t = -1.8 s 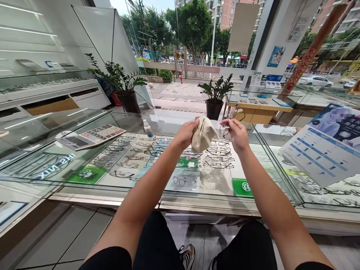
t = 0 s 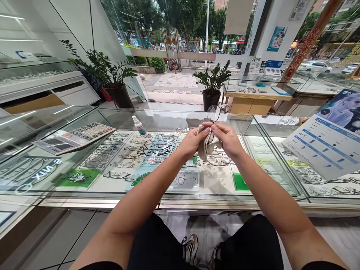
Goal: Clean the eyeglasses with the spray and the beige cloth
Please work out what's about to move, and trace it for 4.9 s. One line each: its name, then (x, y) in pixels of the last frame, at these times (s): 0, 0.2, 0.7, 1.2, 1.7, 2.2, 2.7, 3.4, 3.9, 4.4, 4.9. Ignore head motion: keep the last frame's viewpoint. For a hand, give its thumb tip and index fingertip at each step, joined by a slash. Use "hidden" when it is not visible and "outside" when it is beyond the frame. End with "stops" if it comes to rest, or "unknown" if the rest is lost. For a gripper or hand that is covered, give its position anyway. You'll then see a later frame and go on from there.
beige cleaning cloth: (206, 143) (206, 142) (208, 141) (209, 140) (207, 142) (208, 142) (207, 139) (209, 138) (207, 140) (198, 130) (198, 134)
thin-framed eyeglasses: (214, 121) (214, 122) (214, 122) (213, 122) (212, 122) (213, 122) (213, 121) (212, 122) (214, 123) (207, 122) (204, 124)
left hand: (212, 128)/(212, 135) (213, 130)/(211, 135) (216, 135)/(215, 136) (219, 140)/(216, 136) (213, 129)/(211, 129) (216, 135)/(210, 140) (217, 134)/(213, 132) (220, 138)/(216, 134) (211, 126)/(211, 136) (195, 114)/(201, 126) (203, 121)/(204, 127)
right hand: (211, 126)/(202, 127) (212, 125)/(204, 126) (214, 123)/(211, 126) (214, 124)/(209, 127) (212, 125)/(203, 126) (214, 123)/(211, 126) (213, 124)/(205, 125) (213, 124)/(208, 125) (215, 123)/(211, 125) (211, 128)/(208, 133) (208, 131)/(206, 137)

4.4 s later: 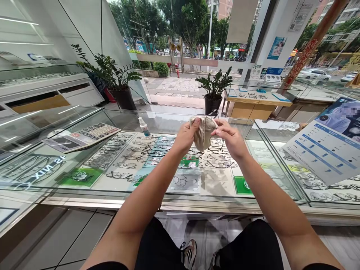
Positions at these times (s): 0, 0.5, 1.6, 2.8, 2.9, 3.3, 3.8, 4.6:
beige cleaning cloth: (202, 132) (203, 136) (202, 139) (203, 141) (204, 137) (198, 130) (186, 127) (198, 134)
thin-framed eyeglasses: (211, 124) (209, 127) (208, 129) (209, 129) (210, 128) (219, 129) (220, 130) (211, 129)
left hand: (200, 117)/(205, 128) (207, 124)/(208, 130) (214, 135)/(206, 132) (209, 125)/(205, 133) (205, 121)/(205, 130) (193, 111)/(193, 114) (203, 120)/(191, 130) (217, 139)/(210, 117)
right hand: (215, 130)/(212, 135) (212, 133)/(210, 139) (208, 141)/(207, 146) (209, 140)/(209, 145) (212, 136)/(211, 141) (224, 123)/(221, 128) (224, 123)/(223, 129) (219, 131)/(219, 139)

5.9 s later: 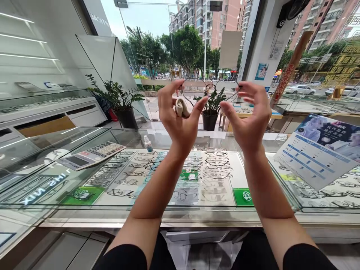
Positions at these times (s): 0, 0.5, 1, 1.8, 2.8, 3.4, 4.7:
thin-framed eyeglasses: (210, 91) (213, 101) (213, 102) (212, 102) (209, 106) (210, 104) (212, 103)
left hand: (208, 104)/(187, 83) (212, 110)/(196, 94) (208, 111)/(195, 98) (212, 113)/(197, 99) (206, 113)/(193, 105) (208, 111)/(195, 101) (205, 110)/(194, 103)
right hand: (221, 105)/(234, 81) (223, 109)/(232, 96) (224, 110)/(231, 99) (225, 112)/(229, 101) (222, 114)/(223, 103) (222, 114)/(225, 102) (224, 113)/(227, 98)

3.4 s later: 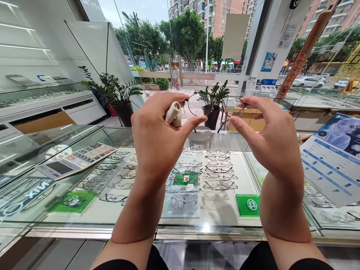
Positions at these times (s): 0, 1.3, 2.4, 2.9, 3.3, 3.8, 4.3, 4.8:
beige cleaning cloth: (173, 113) (172, 113) (176, 111) (180, 111) (181, 112) (182, 113) (178, 107) (182, 111)
thin-framed eyeglasses: (214, 104) (217, 103) (219, 97) (219, 93) (218, 92) stops
left hand: (211, 115)/(193, 100) (207, 113)/(192, 102) (208, 112)/(193, 95) (209, 107)/(190, 84) (211, 109)/(190, 84) (214, 110)/(193, 83) (210, 111)/(191, 85) (210, 110)/(193, 85)
right hand: (230, 119)/(235, 101) (234, 118)/(241, 97) (239, 115)/(240, 88) (240, 108)/(241, 84) (239, 107)/(241, 81) (238, 107)/(239, 87) (254, 95)/(246, 96) (255, 90)/(246, 96)

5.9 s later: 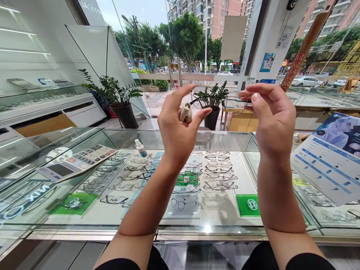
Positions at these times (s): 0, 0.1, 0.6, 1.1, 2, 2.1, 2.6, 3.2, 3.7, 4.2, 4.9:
beige cleaning cloth: (186, 113) (189, 114) (195, 119) (192, 117) (192, 121) (192, 120) (192, 119) (189, 151) (189, 154) (190, 155) hidden
thin-framed eyeglasses: (217, 96) (218, 98) (219, 112) (223, 119) (210, 109) (207, 107) (209, 118) (198, 152) stops
left hand: (213, 112)/(197, 86) (214, 114)/(201, 90) (225, 123)/(214, 98) (225, 126)/(215, 99) (220, 114)/(209, 120) (217, 115)/(208, 120) (200, 124)/(201, 126) (188, 154)/(189, 155) (186, 156)/(188, 158) (187, 158)/(188, 159) (189, 155)/(192, 154)
right hand: (252, 94)/(244, 89) (241, 100)/(236, 96) (226, 115)/(227, 119) (225, 119)/(226, 121) (215, 118)/(208, 118) (212, 119)/(205, 118) (219, 119)/(229, 133) (218, 121)/(232, 136) (221, 123)/(242, 140) (213, 129)/(239, 143) (210, 128)/(228, 144)

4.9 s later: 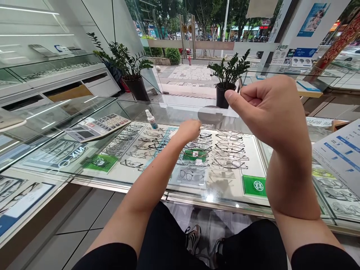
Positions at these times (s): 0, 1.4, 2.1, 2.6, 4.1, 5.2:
beige cleaning cloth: hidden (207, 136) (207, 133) (209, 137) (208, 133) (175, 135)
thin-framed eyeglasses: (207, 127) (225, 119) (222, 118) (224, 120) (224, 115) (232, 115)
left hand: (198, 131)/(201, 131) (227, 125)/(223, 124) (223, 122)/(220, 126) (226, 124)/(220, 129) (223, 120)/(219, 125) (174, 122)/(172, 119)
right hand: (229, 93)/(251, 114) (224, 122)/(225, 127) (237, 116)/(245, 110) (226, 122)/(244, 109) (217, 129)/(216, 121) (221, 126)/(220, 121)

